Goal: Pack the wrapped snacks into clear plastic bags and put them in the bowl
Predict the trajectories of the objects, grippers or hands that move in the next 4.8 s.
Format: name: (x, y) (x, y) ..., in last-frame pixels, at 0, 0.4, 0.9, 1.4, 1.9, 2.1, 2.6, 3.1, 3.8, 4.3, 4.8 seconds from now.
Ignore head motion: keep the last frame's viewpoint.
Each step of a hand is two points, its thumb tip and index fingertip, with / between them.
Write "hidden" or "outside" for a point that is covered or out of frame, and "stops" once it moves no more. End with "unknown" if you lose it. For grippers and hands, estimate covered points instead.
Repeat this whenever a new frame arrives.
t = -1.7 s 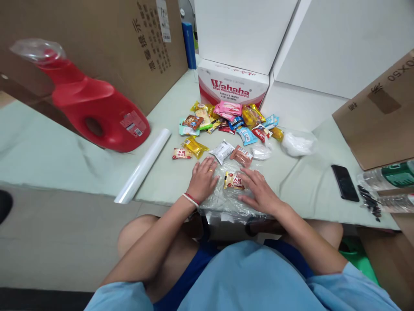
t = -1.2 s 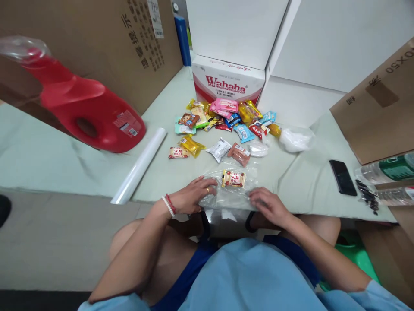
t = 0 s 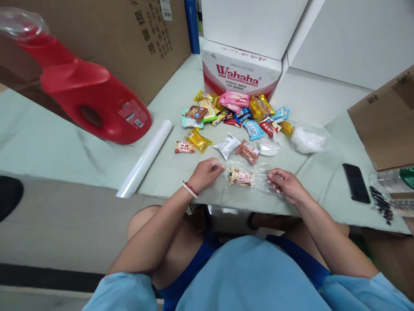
cream and red snack packet: (241, 177) (241, 177) (241, 177) (234, 178) (234, 180) (236, 179) (235, 176) (248, 174) (246, 173) (240, 173) (254, 172)
clear plastic wrap sheet: (246, 180) (249, 181) (247, 179) (238, 180) (236, 181) (237, 181) (231, 176) (249, 175) (247, 173) (242, 174) (256, 172)
left hand: (224, 168)/(218, 174) (222, 166)/(217, 162) (223, 168)/(217, 159) (222, 169)/(217, 152) (217, 174)/(221, 173) (214, 179)/(219, 178) (215, 181)/(215, 175) (241, 179)/(243, 181) (243, 176)/(241, 168) (246, 172)/(238, 171) (251, 168)/(245, 167)
right hand: (267, 175)/(269, 177) (272, 171)/(272, 172) (240, 156)/(237, 156) (241, 176)/(234, 180) (247, 188)/(234, 179) (246, 190)/(232, 184) (243, 189)/(233, 182) (261, 173)/(256, 170) (255, 173)/(249, 169) (249, 178)/(245, 173) (260, 175)/(255, 168)

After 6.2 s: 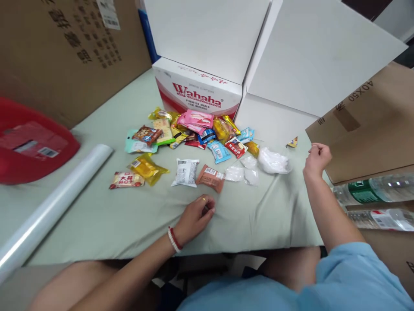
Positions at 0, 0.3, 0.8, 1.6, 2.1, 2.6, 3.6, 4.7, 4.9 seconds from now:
clear plastic wrap sheet: hidden hidden hidden (220, 205) (212, 208) (205, 214) (223, 204) (215, 212) (215, 212)
left hand: (214, 209)/(214, 210) (212, 210)/(212, 212) (207, 210)/(208, 211) (202, 199)/(198, 198) (206, 207)/(200, 204) (206, 210)/(201, 202) (190, 197)/(185, 196) (201, 212)/(198, 203) (199, 214)/(197, 213)
right hand: (314, 145)/(309, 143) (255, 165)/(250, 163) (254, 168)/(251, 166) (241, 207)/(244, 210) (220, 211)/(221, 210) (207, 223)/(212, 220) (255, 208)/(257, 205) (231, 207)/(235, 196) (229, 221)/(232, 211)

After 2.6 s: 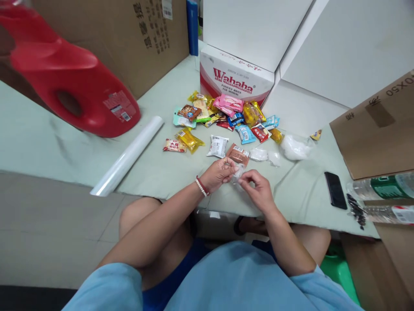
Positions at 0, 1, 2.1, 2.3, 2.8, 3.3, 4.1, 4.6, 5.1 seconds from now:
clear plastic wrap sheet: (238, 175) (253, 169) (244, 176) (244, 176) (253, 184) (243, 189) (239, 199) (239, 191) (239, 197)
left hand: (242, 168)/(234, 167) (229, 158)/(223, 159) (233, 174)/(232, 167) (233, 173)/(231, 173) (236, 169)/(234, 182) (225, 165)/(223, 172) (233, 181)/(234, 172) (219, 174)/(226, 165) (233, 182)/(231, 169)
right hand: (240, 181)/(242, 181) (279, 177)/(280, 177) (259, 174)/(261, 168) (256, 184)/(257, 179) (281, 193)/(279, 189) (272, 192)/(268, 186) (242, 183)/(237, 172) (259, 184)/(258, 176) (232, 178)/(227, 180)

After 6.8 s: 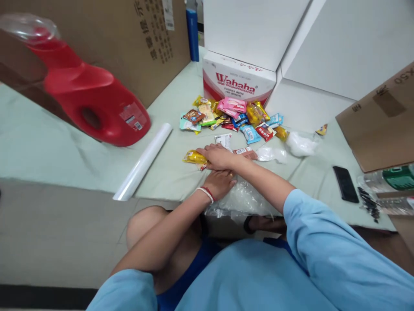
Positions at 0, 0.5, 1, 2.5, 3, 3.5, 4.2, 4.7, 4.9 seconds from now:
clear plastic wrap sheet: (241, 200) (245, 196) (239, 201) (240, 196) (239, 196) (239, 196) (239, 188) (242, 181) (242, 180)
golden yellow snack packet: (196, 157) (240, 154) (240, 188) (248, 183) (247, 173) (236, 182) (240, 178) stops
cream and red snack packet: (204, 166) (239, 163) hidden hidden hidden hidden hidden (242, 185) (242, 185)
left hand: (235, 181)/(236, 172) (234, 183)/(236, 171) (228, 183)/(232, 170) (229, 183)/(231, 168) (229, 179)/(231, 165) (219, 178)/(225, 166) (222, 212)/(230, 209) (220, 170)/(219, 173) (220, 170)/(218, 173)
right hand: (207, 167)/(197, 153) (244, 163)/(237, 145) (243, 199)/(239, 182) (256, 189)/(244, 176) (251, 183)/(243, 163) (240, 186)/(232, 173) (266, 214)/(263, 215) (266, 176)/(266, 179) (267, 172)/(266, 173)

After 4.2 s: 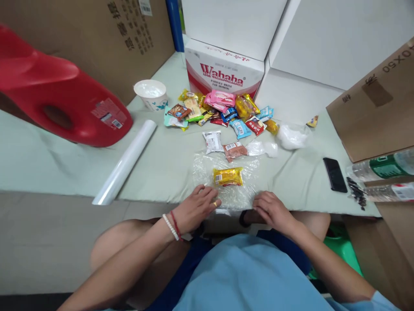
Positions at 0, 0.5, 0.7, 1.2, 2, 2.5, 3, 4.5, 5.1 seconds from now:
clear plastic wrap sheet: (228, 184) (230, 177) (231, 175) (223, 178) (240, 186) (223, 180) (214, 186) (238, 183) (221, 181)
golden yellow snack packet: (228, 176) (228, 176) (228, 176) (222, 171) (229, 178) (223, 177) (222, 178) (230, 178) (219, 177)
cream and red snack packet: hidden (231, 180) (231, 180) (226, 182) (230, 189) (222, 188) (224, 191) (234, 185) (222, 185)
left hand: (211, 209)/(218, 206) (206, 167)/(206, 170) (207, 166)/(206, 170) (196, 153)/(195, 147) (222, 178)/(223, 178) (218, 182)/(215, 155) (199, 181)/(193, 187) (231, 187)/(233, 189) (214, 174)/(212, 179)
right hand: (255, 208)/(252, 210) (254, 171)/(254, 174) (256, 166)/(256, 167) (229, 176)/(220, 168) (232, 161)/(231, 164) (226, 193)/(215, 189) (230, 188)/(219, 189) (246, 181)/(247, 185) (228, 179)/(225, 180)

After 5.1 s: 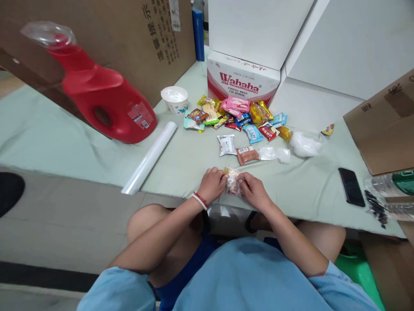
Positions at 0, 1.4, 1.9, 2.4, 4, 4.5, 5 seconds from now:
clear plastic wrap sheet: (233, 181) (329, 130) hidden hidden hidden hidden hidden
golden yellow snack packet: (232, 177) (334, 121) (325, 124) (325, 124) hidden hidden hidden
cream and red snack packet: (234, 186) (327, 133) hidden hidden hidden hidden hidden
white paper bowl with blue pattern: (175, 100) (175, 100) (175, 100) (175, 100) (318, 132) (320, 125) (334, 113)
left hand: (226, 175)/(224, 179) (254, 187)/(257, 188) (253, 192)/(255, 188) (237, 186)/(238, 187) (232, 173)/(234, 177) stops
right hand: (240, 180)/(237, 181) (331, 127)/(333, 126) unknown

